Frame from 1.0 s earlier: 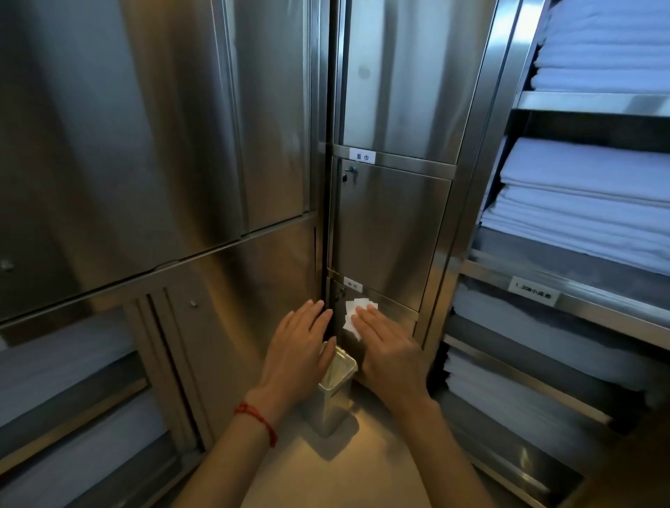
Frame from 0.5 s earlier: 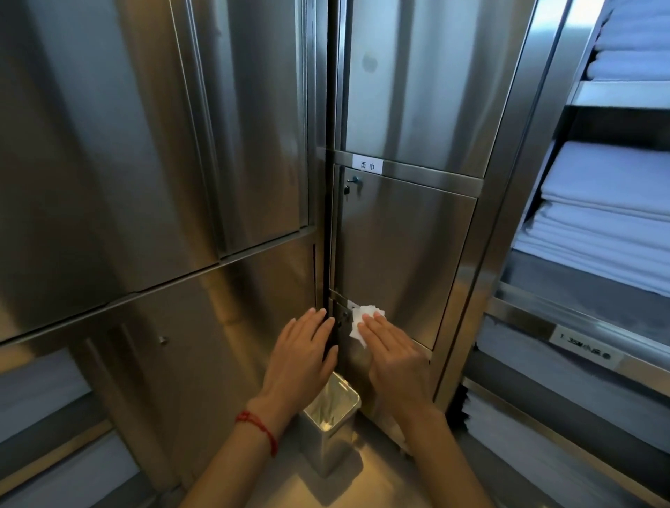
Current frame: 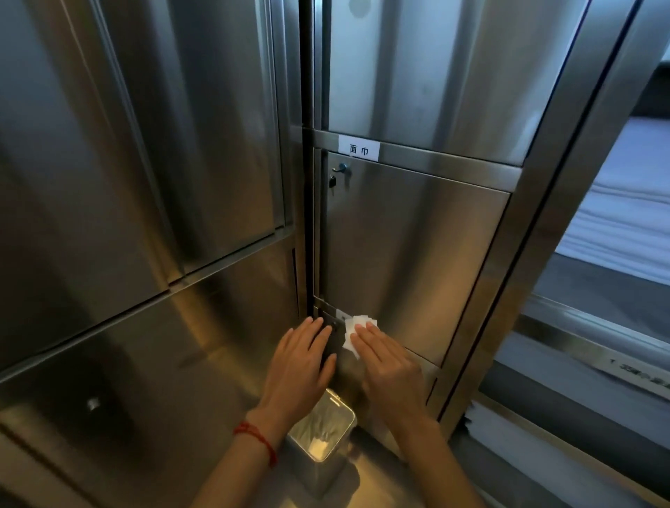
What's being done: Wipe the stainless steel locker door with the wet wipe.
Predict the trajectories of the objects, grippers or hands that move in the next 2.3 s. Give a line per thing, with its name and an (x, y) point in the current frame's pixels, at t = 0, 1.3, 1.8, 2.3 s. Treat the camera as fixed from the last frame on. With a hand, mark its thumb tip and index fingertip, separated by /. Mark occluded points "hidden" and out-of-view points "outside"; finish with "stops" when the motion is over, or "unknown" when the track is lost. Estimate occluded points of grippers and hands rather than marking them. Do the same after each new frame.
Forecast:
white wet wipe: (357, 329) (331, 350) (329, 373) hidden
left hand: (330, 362)/(326, 332) (315, 341)/(313, 346) (319, 365)/(314, 373) (315, 372)/(311, 377)
right hand: (354, 379)/(355, 341) (323, 380)/(326, 354) (321, 401)/(326, 376) (320, 410)/(323, 383)

